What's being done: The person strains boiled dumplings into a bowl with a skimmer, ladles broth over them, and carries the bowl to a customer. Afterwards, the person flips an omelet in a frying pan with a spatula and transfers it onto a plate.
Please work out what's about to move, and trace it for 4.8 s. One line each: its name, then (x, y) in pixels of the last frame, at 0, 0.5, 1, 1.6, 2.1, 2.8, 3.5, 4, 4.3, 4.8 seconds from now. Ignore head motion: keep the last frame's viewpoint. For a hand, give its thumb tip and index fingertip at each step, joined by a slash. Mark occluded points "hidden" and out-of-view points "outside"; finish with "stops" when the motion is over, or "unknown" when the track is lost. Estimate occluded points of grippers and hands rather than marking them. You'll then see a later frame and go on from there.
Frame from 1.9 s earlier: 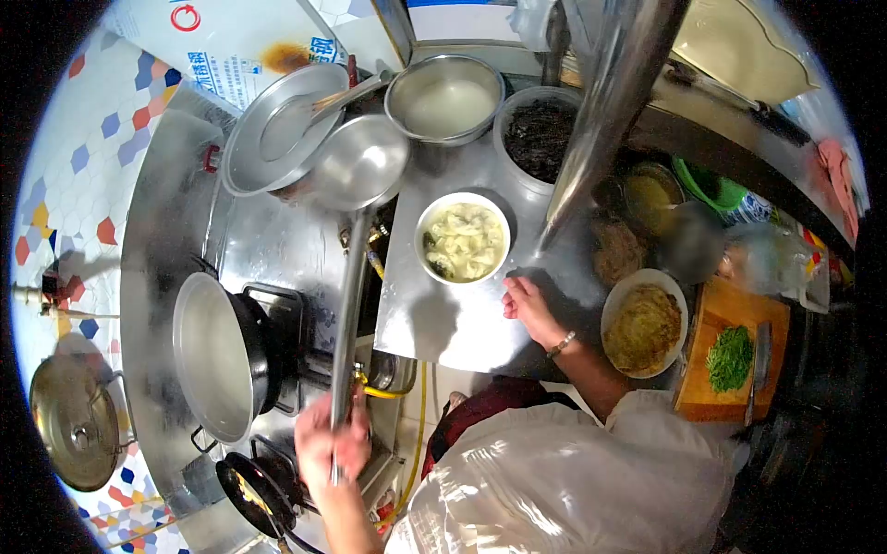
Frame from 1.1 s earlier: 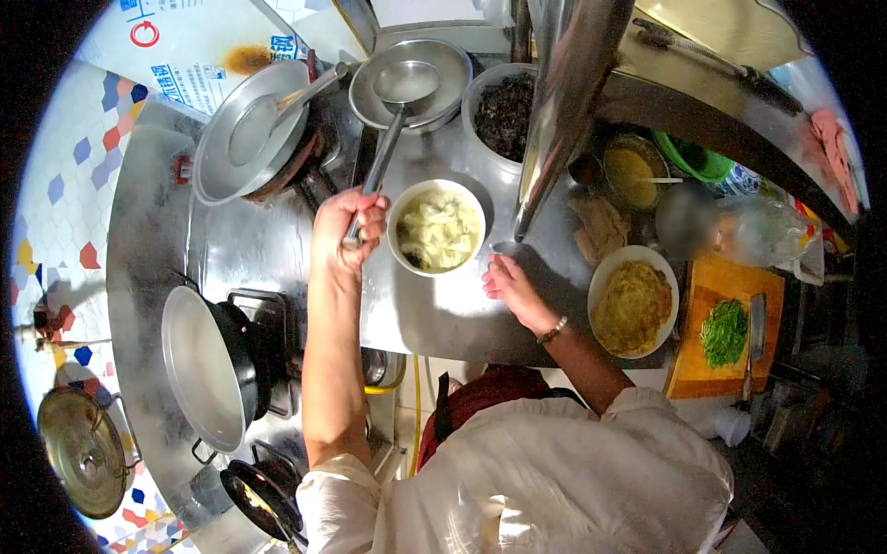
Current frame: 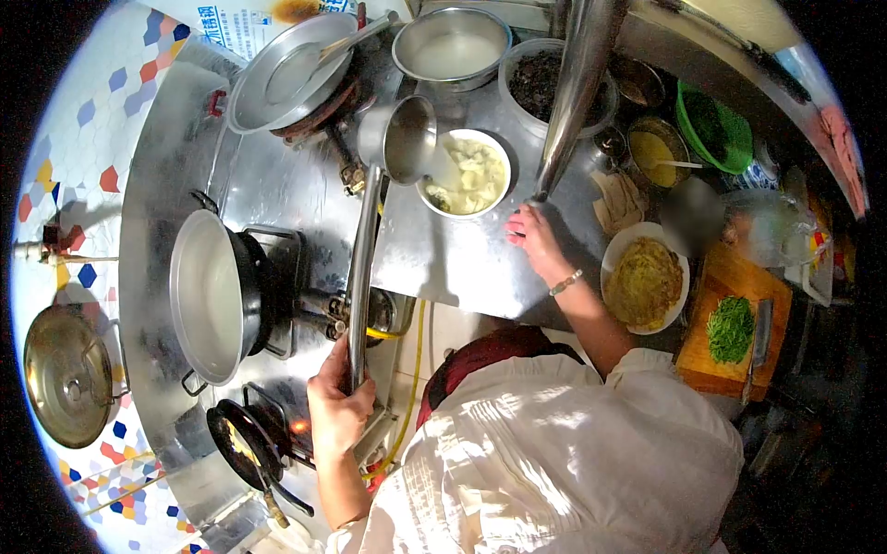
long steel ladle: (369, 229) (326, 253) (212, 353) (176, 238) (207, 170) (217, 355) (288, 285) (377, 241) (392, 226) (205, 308)
left hand: (370, 382)/(355, 333) (301, 421)/(317, 367) (234, 437)/(230, 419) (161, 320)/(166, 308) (228, 263)/(204, 234) (241, 422)/(232, 403) (308, 437)/(295, 393) (385, 394)/(360, 355) (386, 391)/(365, 352) (267, 424)/(254, 392)
right hand: (522, 205)/(515, 208) (514, 207)/(507, 212) (496, 210)/(495, 215) (506, 213)/(499, 218) (527, 226)/(520, 228) (508, 207)/(504, 210) (519, 214)/(511, 220) (524, 215)/(518, 218) (520, 214)/(514, 218) (509, 194)/(516, 190)

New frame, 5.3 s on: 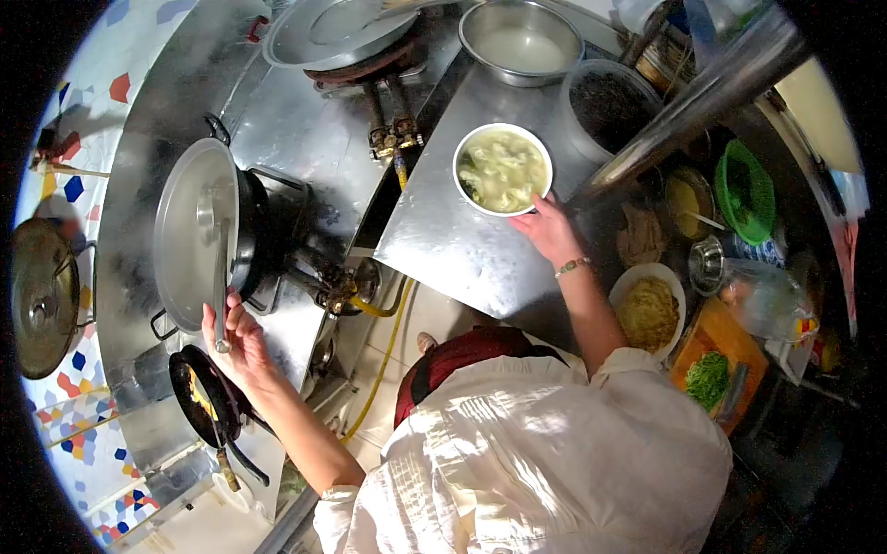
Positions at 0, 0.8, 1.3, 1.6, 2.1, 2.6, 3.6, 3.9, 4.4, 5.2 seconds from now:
white bowl of dumplings: (502, 170) (512, 167) (503, 172) (503, 172) (503, 172) (503, 172) (499, 173) (443, 246) (345, 473) outside
left hand: (206, 305)/(226, 286) (432, 278)/(428, 279) (333, 436)/(341, 433) (305, 461)/(312, 458) (291, 449)/(300, 449) (295, 452)/(300, 449) (473, 206)/(462, 171) (427, 297)/(403, 257) (365, 512)/(341, 495) outside
right hand: (535, 194)/(528, 181) (553, 185)/(535, 186) (446, 305)/(452, 314) (327, 391)/(332, 393) (300, 425)/(309, 426) (300, 420)/(312, 425) (530, 196)/(528, 180) (497, 253)/(482, 235) (372, 461)/(357, 438) outside

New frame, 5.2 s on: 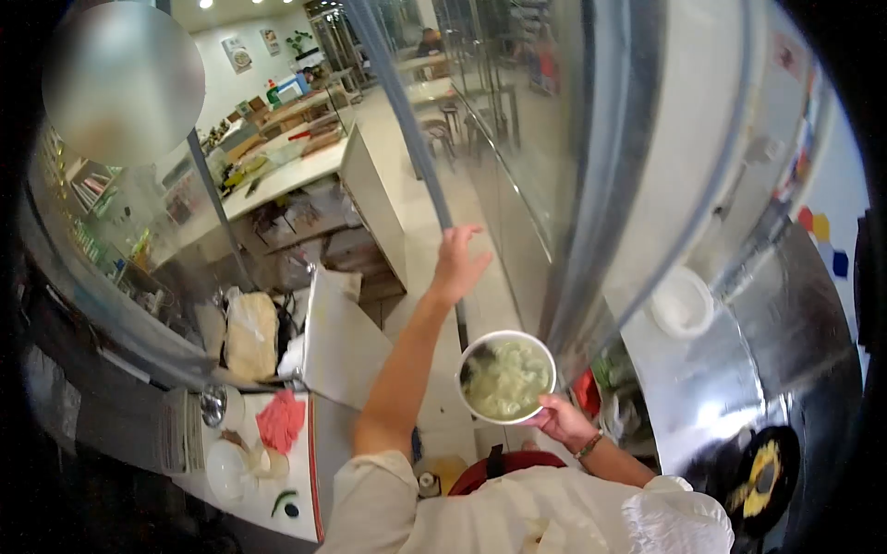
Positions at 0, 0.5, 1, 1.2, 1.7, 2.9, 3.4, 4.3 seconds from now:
white bowl of dumplings: (506, 377) (434, 217) (421, 130) (416, 110) (392, 87) (377, 69) (391, 59) (422, 51)
clear plastic door curtain: (423, 173) (535, 135) (468, 98) hidden hidden hidden hidden hidden
left hand: (487, 256)/(479, 232) (538, 162)/(544, 140) (458, 107)/(466, 104) (401, 96)/(404, 95) (368, 84)/(369, 87) (369, 69)/(373, 71) (384, 59)/(387, 60) (416, 50)/(418, 52)
right hand: (540, 395)/(522, 389) (458, 235)/(451, 233) (432, 131)/(428, 137) (428, 109)/(424, 115) (400, 85)/(397, 90) (381, 68)/(380, 71) (394, 59)/(394, 61) (426, 50)/(426, 53)

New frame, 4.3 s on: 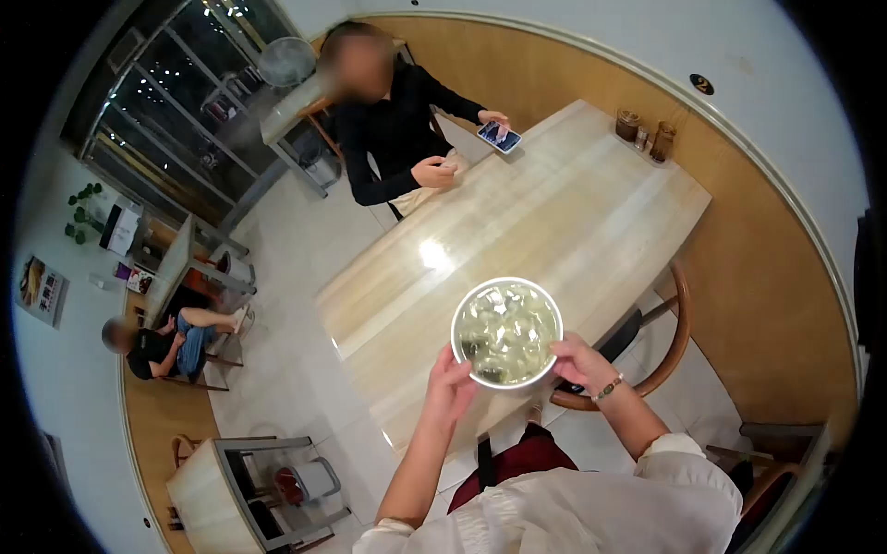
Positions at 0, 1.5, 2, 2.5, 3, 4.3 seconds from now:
white bowl of dumplings: (507, 332) (497, 204) (489, 211) stops
left hand: (469, 363)/(469, 336) (476, 222)/(475, 214) (452, 253)/(454, 252) (396, 361)/(407, 358) (271, 462)/(277, 460) (204, 355)/(214, 355)
right hand: (551, 345)/(533, 333) (529, 204)/(520, 208) (543, 223)/(537, 228) (520, 283)/(523, 280) (397, 391)/(408, 382) (430, 537)/(435, 538)

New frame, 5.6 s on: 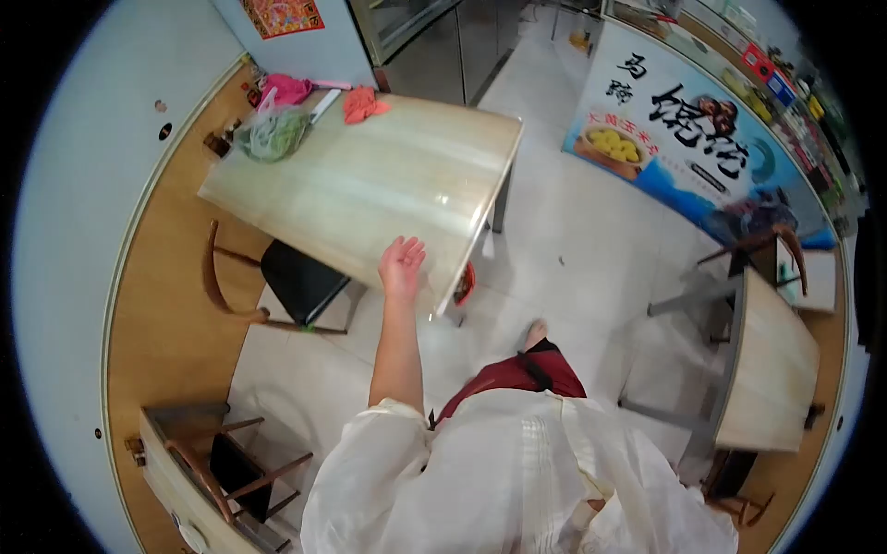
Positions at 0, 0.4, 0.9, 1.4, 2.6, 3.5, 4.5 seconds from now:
left hand: (397, 247)/(401, 242) (397, 235)/(400, 232) (504, 73)/(506, 79) outside outside outside outside
right hand: (663, 449)/(658, 451) (658, 255)/(658, 259) (544, 54)/(544, 57) (519, 31)/(518, 33) outside outside outside

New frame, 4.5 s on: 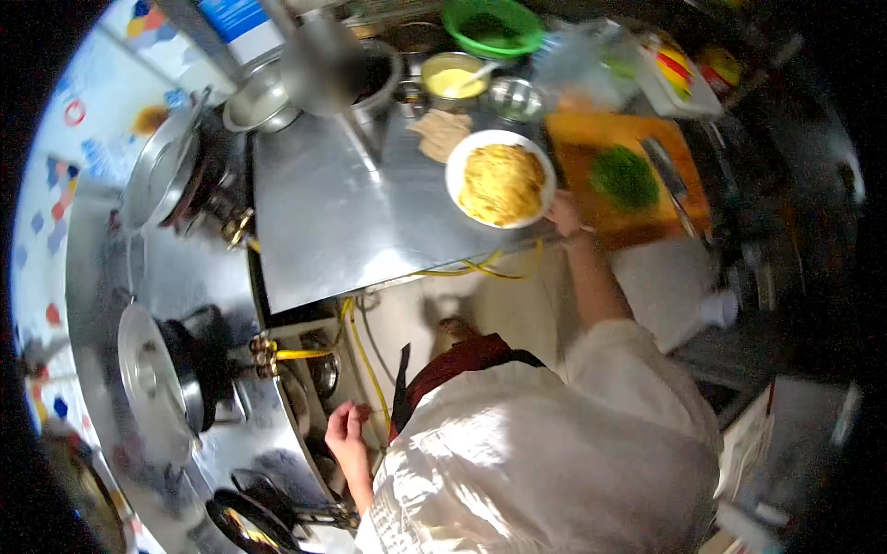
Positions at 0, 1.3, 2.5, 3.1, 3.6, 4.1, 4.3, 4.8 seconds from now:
white plate with omelets: (500, 179) (503, 232) (383, 234) (414, 200) (413, 196) (352, 353) stops
beige wiping cloth: (439, 134) (442, 142) (306, 131) (304, 180) (295, 194) stops
left hand: (352, 412)/(353, 407) (444, 166)/(442, 145) (311, 137)/(309, 124) (305, 204)/(293, 182) (352, 436)/(334, 430) outside outside outside
right hand: (544, 198)/(541, 190) (556, 258)/(560, 244) (431, 239)/(437, 226) (467, 202)/(468, 192) (449, 165)/(450, 174) (288, 530)/(295, 525) outside outside

